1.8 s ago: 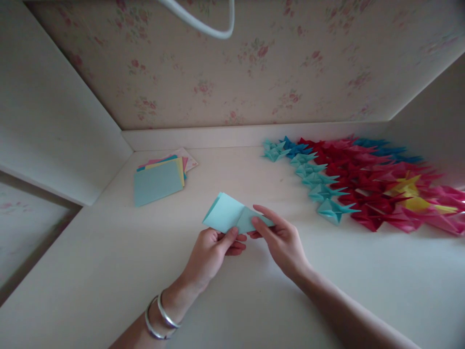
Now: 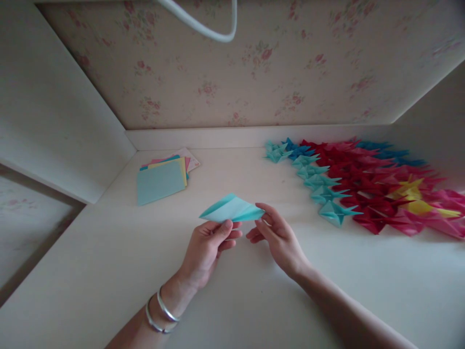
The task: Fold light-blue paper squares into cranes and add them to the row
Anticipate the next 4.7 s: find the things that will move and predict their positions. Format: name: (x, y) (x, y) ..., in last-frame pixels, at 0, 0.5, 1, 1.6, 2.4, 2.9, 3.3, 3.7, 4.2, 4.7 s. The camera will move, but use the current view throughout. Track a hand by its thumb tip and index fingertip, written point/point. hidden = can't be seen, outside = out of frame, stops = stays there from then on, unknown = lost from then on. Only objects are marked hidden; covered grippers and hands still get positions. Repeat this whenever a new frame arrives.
folded light-blue paper: (232, 209) (244, 224) (241, 224) (240, 219) (244, 217) (244, 217) (245, 216) (248, 218) (245, 216) (246, 220)
left hand: (234, 220)/(236, 224) (228, 227)/(232, 209) (232, 219)/(227, 208) (232, 220)/(233, 222) (240, 228)/(243, 226) (243, 231)/(244, 229) (242, 231)/(244, 229) (241, 231)/(245, 230) (237, 226)/(239, 220) (239, 230)/(239, 221)
right hand: (257, 218)/(255, 206) (256, 245)/(254, 224) (251, 247)/(241, 243) (246, 254)/(246, 254) (248, 247)/(244, 244) (254, 224)/(252, 232) (256, 223)/(256, 223) (257, 221)/(257, 222) (257, 220)/(255, 219) (255, 220)/(253, 222)

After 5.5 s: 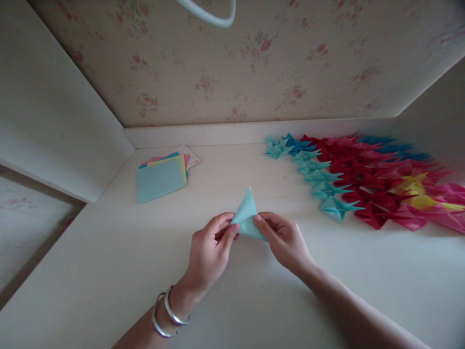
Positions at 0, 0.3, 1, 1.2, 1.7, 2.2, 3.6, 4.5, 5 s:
folded light-blue paper: (248, 216) (248, 216) (245, 223) (243, 222) (249, 224) (236, 214) (242, 227) (244, 237) (238, 225)
left hand: (239, 227)/(237, 218) (239, 228)/(244, 224) (245, 231)/(248, 235) (243, 229)/(247, 234) (244, 232)/(246, 241) (232, 218)/(233, 221) (250, 237)/(245, 219) (250, 236)/(248, 224) (232, 222)/(238, 218)
right hand: (255, 217)/(250, 226) (254, 217)/(250, 226) (253, 220)/(250, 228) (250, 225)/(248, 227) (241, 237)/(244, 230) (244, 233)/(243, 234) (247, 225)/(239, 220) (249, 226)/(244, 214) (257, 219)/(253, 213)

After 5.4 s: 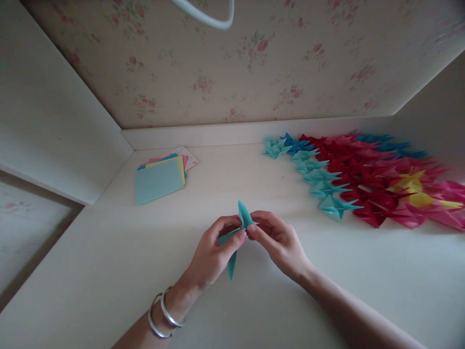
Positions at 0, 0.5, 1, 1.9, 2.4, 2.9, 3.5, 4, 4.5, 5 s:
folded light-blue paper: (239, 232) (241, 238) (242, 242) (248, 243) (249, 248) (252, 258) (256, 255) stops
left hand: (245, 230)/(245, 224) (250, 238)/(247, 228) (244, 230)/(245, 225) (238, 221)/(241, 219) (243, 227)/(242, 225) (243, 225)/(248, 229) (246, 226)/(251, 235) (244, 225)/(251, 233) (247, 228)/(251, 237) (247, 230)/(250, 238)
right hand: (251, 228)/(247, 219) (250, 228)/(246, 219) (254, 223)/(248, 217) (257, 232)/(246, 226) (258, 238)/(241, 232) (252, 243)/(235, 236) (254, 245)/(242, 234) (256, 239)/(245, 232) (255, 243)/(243, 235) (258, 247)/(246, 235)

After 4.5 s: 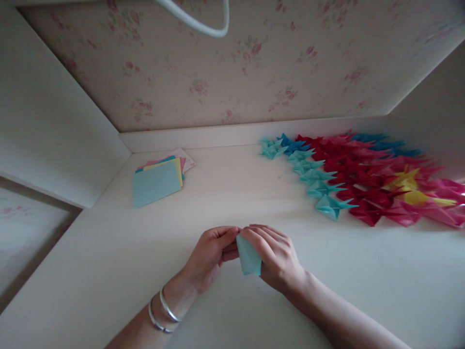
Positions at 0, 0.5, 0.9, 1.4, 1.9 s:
folded light-blue paper: (248, 255) (251, 254) (249, 246) stops
left hand: (243, 229)/(247, 237) (243, 231)/(246, 238) (240, 228)/(238, 229) (239, 224)/(243, 227) (235, 224)/(237, 235)
right hand: (251, 244)/(238, 236) (254, 248)/(241, 236) (253, 238)/(244, 227) (255, 237)/(241, 229) (249, 230)/(244, 221)

